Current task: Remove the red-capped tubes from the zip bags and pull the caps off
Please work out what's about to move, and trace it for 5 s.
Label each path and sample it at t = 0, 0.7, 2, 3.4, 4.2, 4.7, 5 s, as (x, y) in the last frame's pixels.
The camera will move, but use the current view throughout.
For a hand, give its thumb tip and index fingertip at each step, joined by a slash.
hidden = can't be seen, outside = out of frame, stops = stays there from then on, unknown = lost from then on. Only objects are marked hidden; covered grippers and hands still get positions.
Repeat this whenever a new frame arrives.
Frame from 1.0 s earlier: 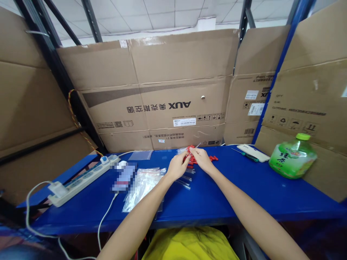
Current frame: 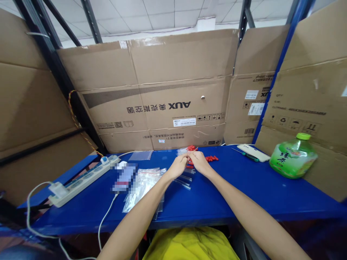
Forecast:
clear glass dropper tube: (191, 155) (196, 149) (197, 149) (190, 155) (191, 154) (185, 153) (180, 162)
red rubber cap: hidden (191, 155) (191, 154) hidden (186, 156) (170, 151) (167, 152)
left hand: (188, 159)/(189, 162) (193, 158)/(191, 163) (190, 153)/(192, 159) (185, 158)/(187, 162) (187, 156)/(188, 163) (174, 149)/(175, 149) (169, 150)/(170, 149)
right hand: (187, 151)/(187, 161) (192, 146)/(197, 156) (192, 147)/(194, 158) (189, 151)/(190, 161) (194, 147)/(193, 156) (191, 155)/(187, 154) (186, 166)/(182, 163)

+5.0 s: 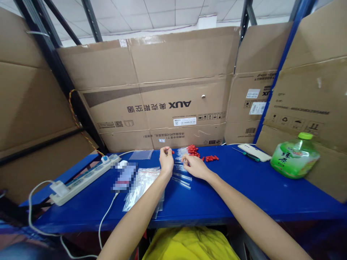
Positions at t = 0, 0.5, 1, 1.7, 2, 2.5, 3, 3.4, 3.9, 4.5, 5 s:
clear glass dropper tube: (181, 161) (181, 168) (182, 169) hidden hidden hidden hidden hidden hidden hidden hidden
red rubber cap: (168, 151) (175, 152) (179, 154) (202, 153) hidden hidden hidden hidden hidden hidden hidden
clear glass dropper tube: hidden hidden hidden (184, 166) (184, 166) (184, 166) (186, 162) (187, 162) (186, 158) (185, 142) (190, 154)
red rubber cap: (191, 166) (191, 166) (191, 166) (191, 166) (191, 166) (191, 166) (191, 162) (191, 162) (189, 158) (180, 151) (187, 155)
left hand: (169, 149)/(170, 148) (172, 150)/(172, 150) (176, 152)/(175, 152) (186, 159)/(188, 159) (190, 164)/(191, 165) (191, 164)/(192, 166) (190, 163)/(191, 165) (189, 163)/(191, 165) (187, 160)/(188, 157) (181, 150)/(179, 150) (187, 157)/(191, 160)
right hand: (186, 165)/(182, 163) (183, 171)/(182, 170) (183, 167)/(184, 167) (201, 154)/(202, 153) (206, 157)/(206, 156) (208, 154)/(209, 154) (192, 162)/(191, 161) (192, 163)/(191, 163) (190, 156)/(191, 158) (189, 149)/(190, 161) (192, 149)/(195, 160)

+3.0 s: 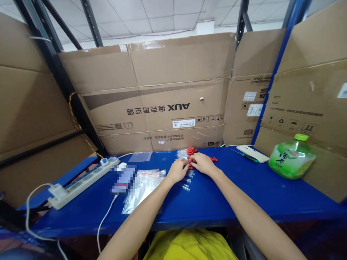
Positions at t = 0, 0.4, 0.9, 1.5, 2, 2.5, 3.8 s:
clear glass dropper tube: (185, 164) (186, 164) (185, 160) (184, 144) (190, 156) stops
red rubber cap: (190, 164) (190, 163) (188, 159) (179, 152) (186, 157) hidden hidden
left hand: (189, 165)/(191, 167) (188, 164)/(190, 167) (186, 162)/(187, 159) (181, 151)/(179, 151) (186, 159)/(191, 161) (186, 160)/(187, 163) (189, 161)/(193, 165)
right hand: (191, 164)/(190, 163) (191, 165)/(190, 164) (190, 158)/(190, 159) (188, 151)/(190, 163) (191, 150)/(194, 162) (190, 151)/(190, 163) (188, 152)/(191, 163)

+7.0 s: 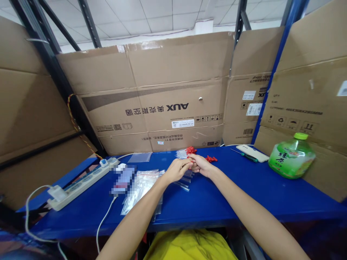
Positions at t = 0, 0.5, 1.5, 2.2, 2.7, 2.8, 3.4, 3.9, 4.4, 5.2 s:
clear glass dropper tube: (193, 162) (189, 155) (196, 151) (182, 155) (181, 169) (181, 170) hidden hidden hidden hidden
red rubber cap: (188, 157) (186, 157) (189, 156) (175, 156) (171, 154) (171, 155) (185, 157) (210, 150) (211, 152) hidden
clear glass dropper tube: hidden hidden hidden (182, 168) hidden hidden hidden (185, 169) (186, 168) (182, 150)
red rubber cap: hidden (189, 169) (189, 169) (189, 169) (189, 169) (189, 169) (189, 169) (189, 169) (191, 169) (173, 151)
left hand: (192, 164)/(189, 171) (186, 156)/(185, 164) (186, 161)/(190, 163) (176, 156)/(177, 155) (173, 152)/(172, 151) (175, 153)/(174, 150) (186, 158)/(183, 159) (187, 167)/(190, 166) (190, 169)/(193, 168) (177, 150)/(174, 151)
right hand: (187, 155)/(194, 161) (192, 148)/(191, 158) (194, 147)/(192, 159) (187, 155)/(188, 153) (184, 169)/(184, 169) (185, 170)/(185, 171) (186, 162)/(186, 161) (209, 150)/(211, 152) (211, 151)/(213, 153) (186, 153)/(187, 157)

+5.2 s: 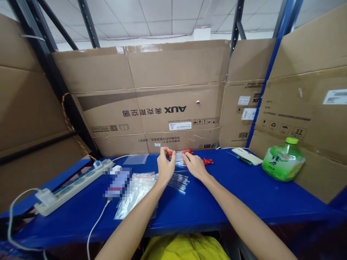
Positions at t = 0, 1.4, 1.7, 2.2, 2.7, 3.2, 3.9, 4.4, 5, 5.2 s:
clear glass dropper tube: (178, 152) (185, 155) (191, 152) (189, 154) (189, 152) (186, 157) (191, 153) (189, 154) (186, 158) (186, 159)
red rubber cap: (170, 153) hidden (185, 158) stops
left hand: (174, 152)/(171, 153) (184, 160)/(191, 159) (187, 156)/(188, 164) (183, 161)/(186, 164) (183, 160)/(186, 165) (182, 161)/(185, 164) (187, 157)/(186, 166) (184, 161)/(186, 164) (184, 162)/(186, 164) (184, 162)/(190, 160)
right hand: (182, 156)/(183, 160) (183, 154)/(182, 161) (188, 150)/(189, 163) (186, 152)/(186, 162) (185, 153)/(186, 162) (184, 154)/(181, 162) (188, 150)/(187, 162) (185, 153)/(186, 163) stops

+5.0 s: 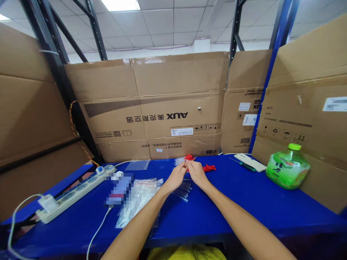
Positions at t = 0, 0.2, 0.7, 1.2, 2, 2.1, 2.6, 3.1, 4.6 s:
left hand: (186, 169)/(189, 171) (186, 168)/(193, 166) (191, 166)/(189, 173) (190, 167)/(186, 176) (190, 168)/(186, 177) (188, 168)/(186, 175) (185, 168)/(188, 172) stops
right hand: (186, 160)/(186, 171) (186, 161)/(186, 172) (189, 156)/(192, 168) (189, 155)/(193, 168) (188, 156)/(192, 168) (187, 158)/(190, 168) (186, 160)/(187, 171) stops

